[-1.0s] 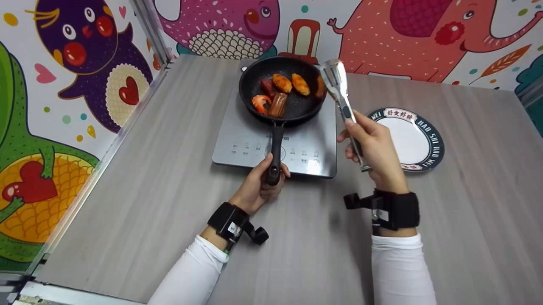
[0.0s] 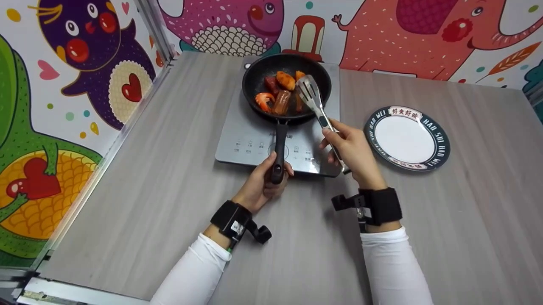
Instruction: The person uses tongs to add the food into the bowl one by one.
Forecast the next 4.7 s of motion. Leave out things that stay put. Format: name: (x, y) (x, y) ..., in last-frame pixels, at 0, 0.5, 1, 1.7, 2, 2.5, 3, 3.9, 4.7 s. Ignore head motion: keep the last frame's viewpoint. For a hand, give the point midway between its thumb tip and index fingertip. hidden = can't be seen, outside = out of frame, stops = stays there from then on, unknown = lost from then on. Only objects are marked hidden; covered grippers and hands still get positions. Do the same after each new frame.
metal tongs: (323, 121) (322, 121) (324, 116) (320, 110) (325, 109) (322, 107) (320, 110) (322, 122) (376, 177)
right hand: (323, 128) (321, 128) (323, 123) (317, 122) (321, 121) (317, 121) (317, 126) (340, 139) (387, 196)

